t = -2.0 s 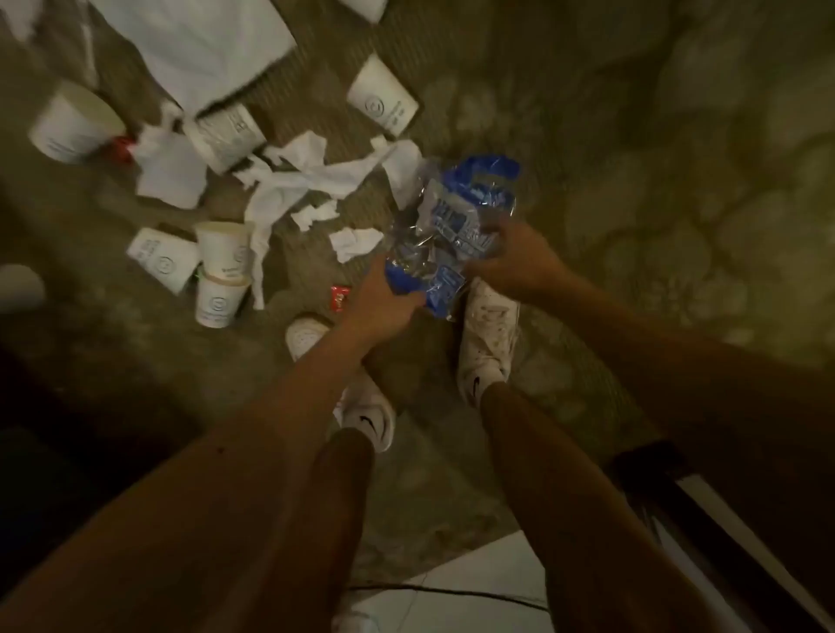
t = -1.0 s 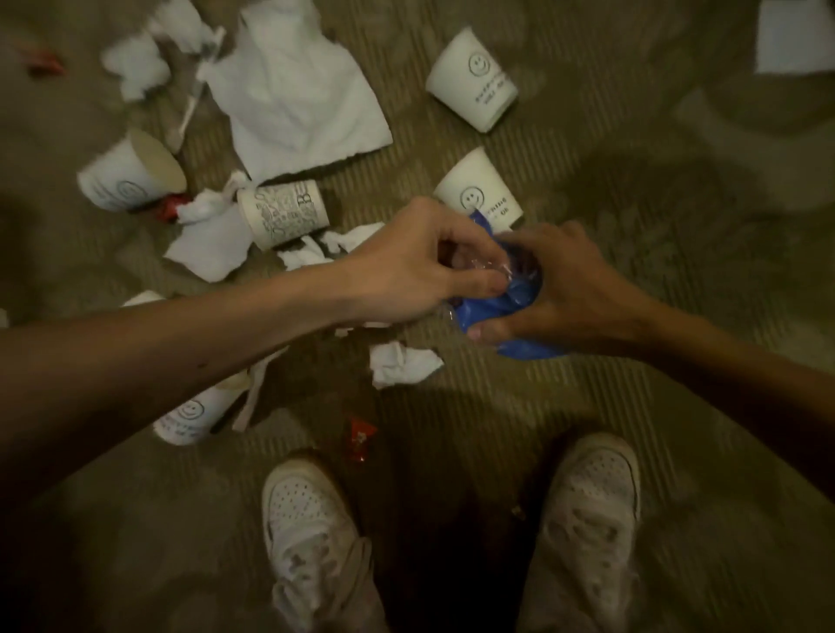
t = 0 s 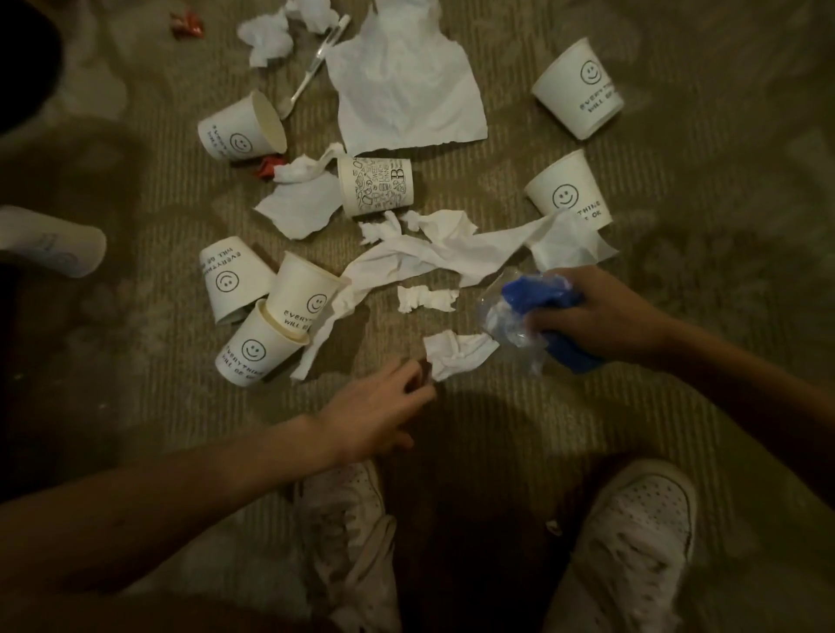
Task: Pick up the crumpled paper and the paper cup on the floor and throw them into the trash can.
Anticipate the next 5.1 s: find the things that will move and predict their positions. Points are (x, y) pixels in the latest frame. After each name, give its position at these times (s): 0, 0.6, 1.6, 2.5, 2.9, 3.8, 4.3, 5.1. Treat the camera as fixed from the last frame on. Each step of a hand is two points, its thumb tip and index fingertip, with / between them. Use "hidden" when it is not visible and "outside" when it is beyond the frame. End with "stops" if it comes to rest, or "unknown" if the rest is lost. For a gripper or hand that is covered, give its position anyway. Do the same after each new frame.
blue and clear plastic wrapper: (538, 320) (566, 319) (372, 297) (465, 218) hidden hidden hidden outside
small crumpled tissue: (458, 352) (476, 353) (230, 338) hidden hidden hidden hidden hidden
smiley paper cup: (257, 347) (257, 347) (254, 344) (276, 162) hidden hidden hidden hidden
smiley paper cup: (303, 294) (303, 294) (293, 287) (370, 189) hidden hidden hidden outside
left hand: (421, 440)/(442, 391) (488, 380)/(474, 329) (260, 340)/(232, 313) (310, 187)/(281, 188) unknown
right hand: (526, 315)/(535, 318) (549, 314)/(550, 310) (305, 309)/(309, 229) (389, 185)/(410, 174) unknown

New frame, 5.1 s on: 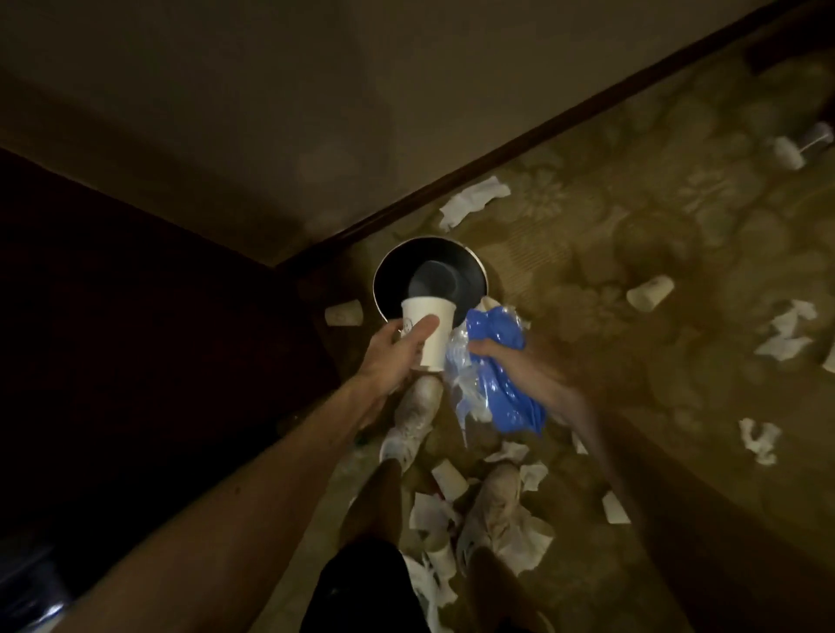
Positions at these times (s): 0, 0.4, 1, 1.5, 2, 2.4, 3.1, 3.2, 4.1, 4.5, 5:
blue and clear plastic wrapper: (493, 372) (451, 318) (424, 284) (440, 265) stops
smiley paper cup: (427, 332) (408, 279) hidden hidden hidden hidden hidden hidden hidden hidden hidden
smiley paper cup: (489, 308) (461, 274) hidden hidden hidden hidden hidden hidden hidden hidden hidden
long tissue strip: (403, 579) (403, 579) (403, 579) (403, 579) (403, 579) (403, 579) (403, 579) (425, 595) (395, 587) (414, 581) (409, 576)
patterned paper cup: (439, 555) (439, 555) (439, 555) (439, 555) (439, 555) (439, 555) (439, 555) (439, 555) (439, 555) (419, 542) (402, 531)
smiley paper cup: outside outside outside outside outside outside outside outside (476, 568) (468, 558) (442, 525)
left hand: (431, 320)/(420, 329) (420, 283)/(399, 283) (394, 277)/(386, 265) (423, 318)/(415, 342) (459, 629)/(449, 618) outside (406, 608)/(430, 596) (410, 598)/(423, 583) (367, 558)/(372, 564) (410, 563)/(406, 534) (408, 567)/(402, 525)
right hand: (470, 343)/(485, 343) (428, 285)/(440, 294) (464, 238)/(470, 262) (477, 357)/(468, 372) outside outside outside outside (431, 591)/(465, 584) (433, 578)/(441, 563) (428, 563)/(422, 551)

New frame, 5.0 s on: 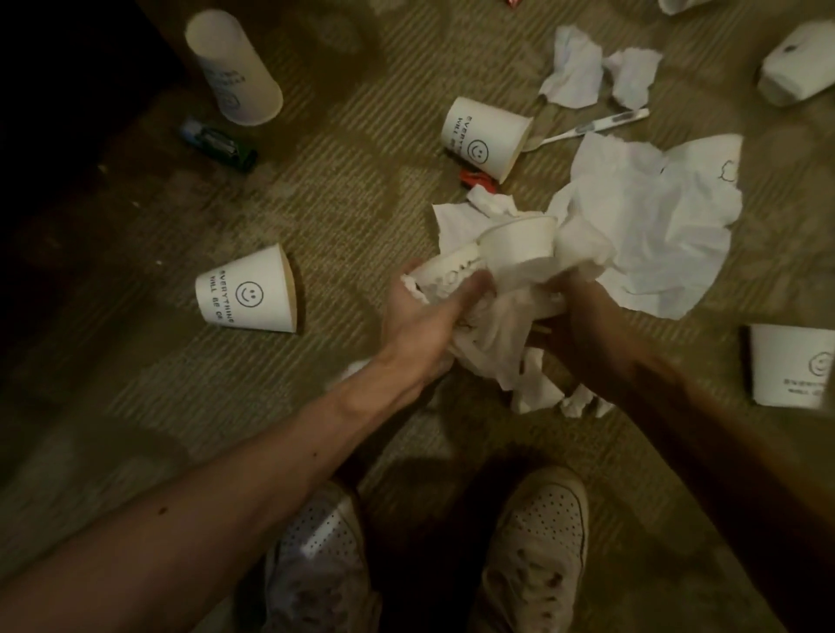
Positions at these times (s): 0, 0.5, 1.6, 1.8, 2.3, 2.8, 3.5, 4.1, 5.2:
long tissue strip: (511, 313) (450, 34) outside outside outside hidden hidden hidden hidden
patterned paper cup: (446, 277) outside hidden outside outside hidden hidden hidden hidden
smiley paper cup: (519, 248) outside outside outside outside hidden hidden hidden hidden
torn tissue piece: (463, 224) (463, 224) (463, 224) (463, 224) (463, 224) (463, 224) (463, 224) (484, 231) (555, 322)
twisted tissue scrap: (492, 202) (492, 202) (492, 202) (492, 202) (492, 202) (492, 202) (492, 202) (492, 202) (528, 289)
left hand: (502, 274)/(441, 263) (440, 2)/outside unknown
right hand: (539, 271)/(512, 266) outside unknown

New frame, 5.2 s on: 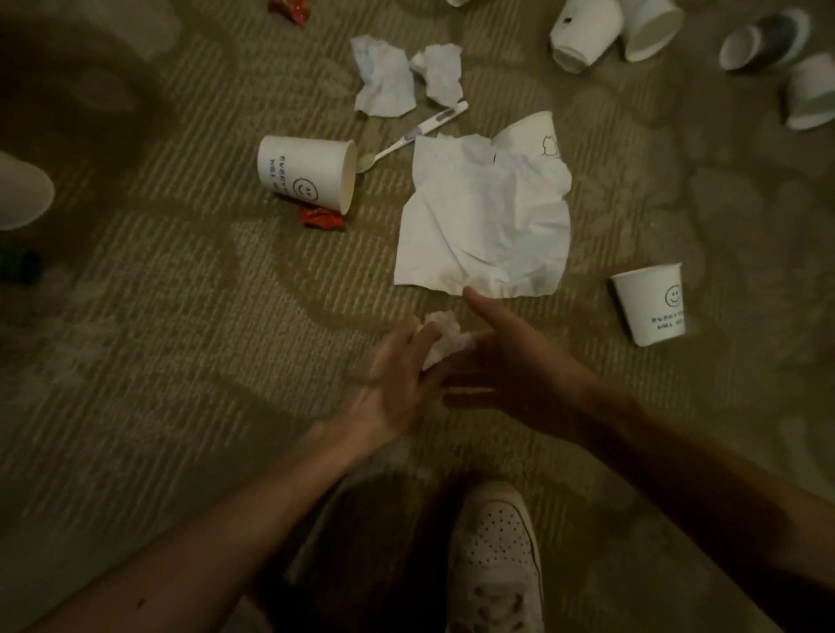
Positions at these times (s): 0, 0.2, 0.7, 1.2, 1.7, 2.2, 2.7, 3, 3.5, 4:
torn tissue piece: (441, 337) (398, 297) (361, 278) (340, 273) (308, 264) (253, 250) hidden hidden hidden hidden
twisted tissue scrap: (406, 315) (416, 331) (377, 355) stops
crumpled tissue scrap: hidden hidden (555, 235) (556, 255) (556, 255) (556, 255) hidden hidden hidden hidden
large white paper napkin: (485, 218) (485, 218) (443, 216) (456, 226) (443, 224) (441, 213) hidden hidden hidden hidden
smiley paper cup: (308, 172) (308, 172) (308, 172) (308, 172) (331, 193) (297, 210) hidden hidden hidden hidden
left hand: (454, 347)/(449, 325) (408, 293)/(412, 330) (360, 279)/(382, 267) (346, 184)/(326, 195) (356, 232)/(318, 170) (352, 193)/(295, 204) unknown
right hand: (461, 295)/(419, 352) (485, 253)/(488, 265) (436, 256)/(460, 200) (456, 232)/(460, 243) (437, 238)/(455, 216) (460, 189)/(454, 176) unknown

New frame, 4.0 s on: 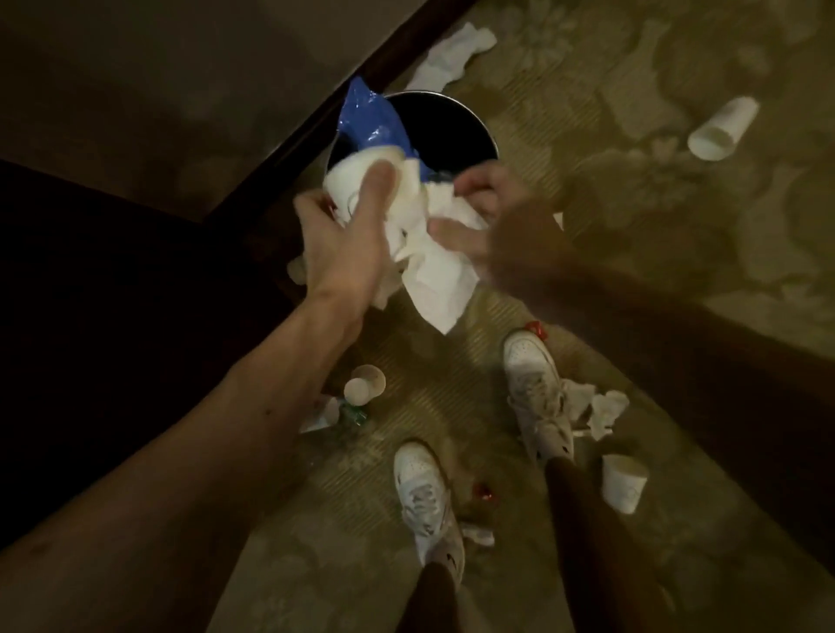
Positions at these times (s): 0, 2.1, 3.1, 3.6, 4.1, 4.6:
large white paper napkin: (434, 255) (387, 214) stops
smiley paper cup: (364, 189) hidden hidden hidden (417, 215) (417, 215)
white paper cup with doodle: (298, 270) (350, 273) (400, 374) (415, 367) (411, 345) (433, 231)
tall white paper cup: (364, 385) (364, 385) (367, 382) (383, 369) (364, 341) (350, 183)
small green bottle with blue cap: (352, 415) (352, 415) (353, 383) (353, 367) (338, 324) (302, 186)
left hand: (387, 160)/(347, 185) (359, 287)/(335, 261) (392, 386)/(354, 374) (399, 370)/(373, 358) (377, 346)/(351, 321) (381, 193)/(337, 164)
right hand: (428, 224)/(451, 192) (347, 273)/(350, 262) (378, 389)/(352, 379) (385, 368)/(385, 369) (374, 343)/(368, 336) (374, 177)/(367, 208)

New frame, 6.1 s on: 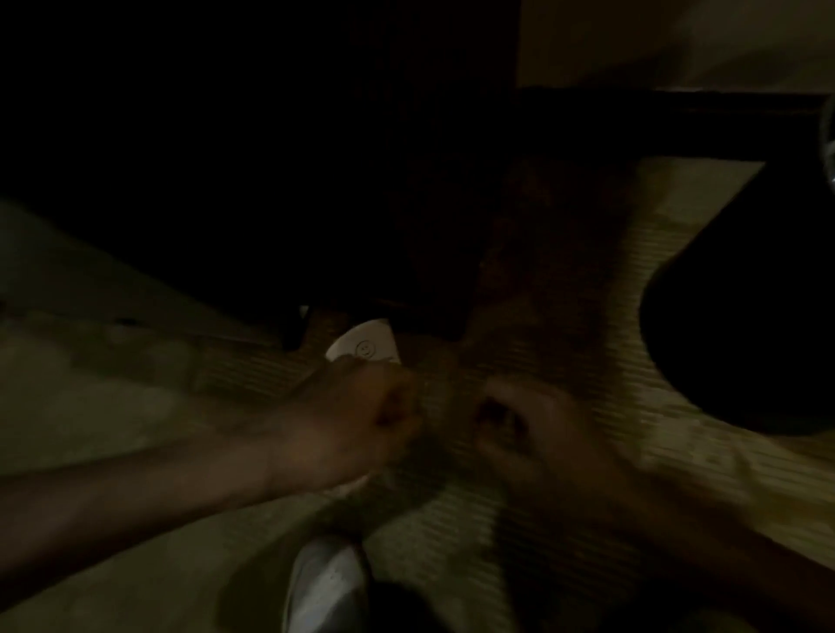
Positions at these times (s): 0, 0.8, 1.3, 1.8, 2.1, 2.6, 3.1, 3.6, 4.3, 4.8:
smiley paper cup: (365, 346) (510, 389) outside hidden outside outside outside outside outside hidden
left hand: (428, 419)/(405, 429) (523, 407)/(507, 327) outside unknown
right hand: (458, 427)/(452, 411) (480, 436)/(488, 397) outside unknown

